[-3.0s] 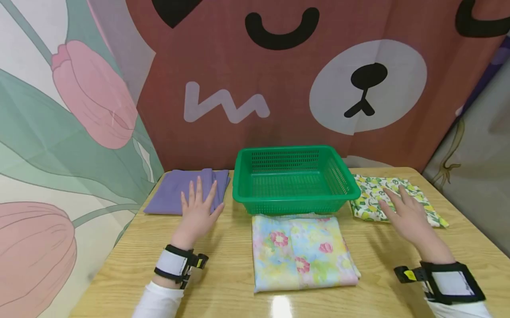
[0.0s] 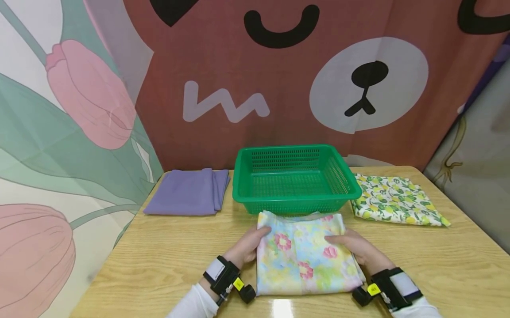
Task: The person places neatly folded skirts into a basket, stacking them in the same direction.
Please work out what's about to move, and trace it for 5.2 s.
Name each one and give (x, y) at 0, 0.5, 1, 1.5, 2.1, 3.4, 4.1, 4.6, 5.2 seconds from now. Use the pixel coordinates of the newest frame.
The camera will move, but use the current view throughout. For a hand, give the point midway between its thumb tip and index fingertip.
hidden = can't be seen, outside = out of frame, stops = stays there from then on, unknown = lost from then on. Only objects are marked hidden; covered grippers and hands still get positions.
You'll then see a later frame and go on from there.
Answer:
pastel floral folded skirt: (306, 253) (306, 247) (302, 214) (302, 180) (292, 172) (288, 180) (286, 182) (287, 185) (289, 187)
left hand: (277, 226) (278, 218) (263, 196) (262, 163) (259, 160) (265, 173) (262, 181) (265, 183) (270, 181)
right hand: (326, 235) (328, 228) (332, 201) (330, 163) (321, 163) (308, 180) (311, 184) unknown

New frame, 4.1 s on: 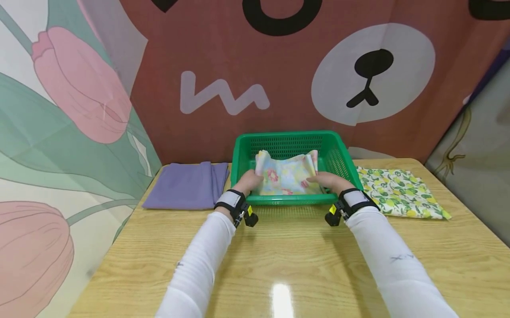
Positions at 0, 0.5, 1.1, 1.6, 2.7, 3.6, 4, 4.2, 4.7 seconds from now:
left hand: (262, 176) (265, 177) (270, 175) (266, 166) (259, 207) (256, 226) (257, 231) (256, 233) (253, 245)

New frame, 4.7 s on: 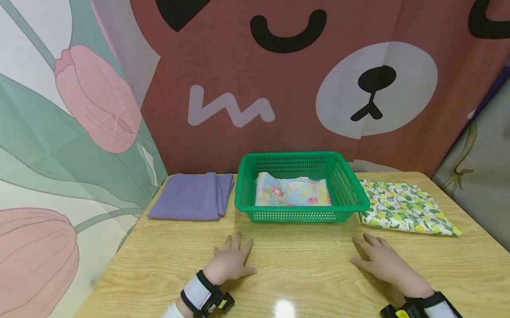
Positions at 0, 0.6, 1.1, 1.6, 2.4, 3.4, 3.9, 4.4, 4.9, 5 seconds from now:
purple folded skirt: (191, 196) (191, 196) (191, 196) (191, 196) (191, 196) (191, 200) (190, 209) (187, 223) (189, 242) (190, 246)
left hand: (256, 256) (256, 252) (222, 206) (204, 188) (201, 202) (203, 207) (200, 219) (197, 235) (200, 251) (201, 254)

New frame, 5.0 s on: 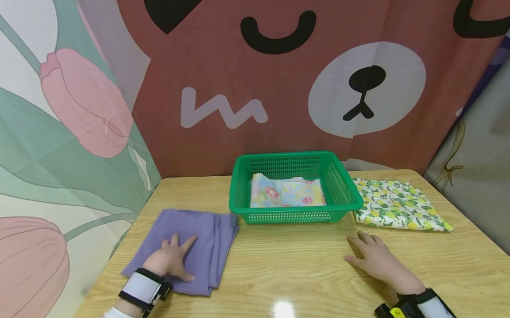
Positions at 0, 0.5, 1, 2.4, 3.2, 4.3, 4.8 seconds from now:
purple folded skirt: (184, 250) (193, 255) (211, 263) (257, 268) (278, 267) (295, 267) (295, 267)
left hand: (196, 258) (206, 266) (234, 271) (286, 281) (309, 277) (317, 274) (276, 252)

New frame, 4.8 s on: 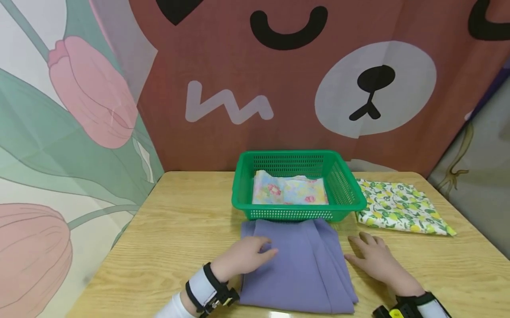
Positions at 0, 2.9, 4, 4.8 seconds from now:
purple folded skirt: (296, 265) (313, 267) (313, 261) (314, 258)
left hand: (277, 249) (286, 249) (281, 241) (283, 238)
right hand: (348, 248) (339, 249) (345, 240) (347, 237)

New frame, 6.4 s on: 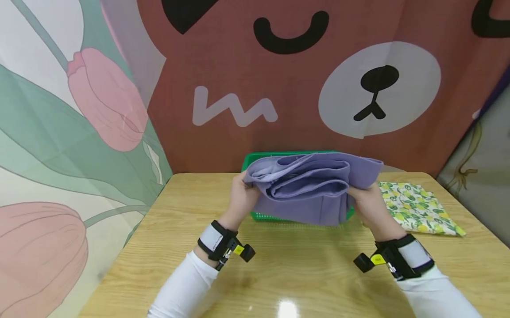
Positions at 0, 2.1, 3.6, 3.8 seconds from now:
purple folded skirt: (307, 187) (295, 180) (293, 186) (293, 186)
right hand: (343, 174) (321, 179) (327, 186) (326, 183)

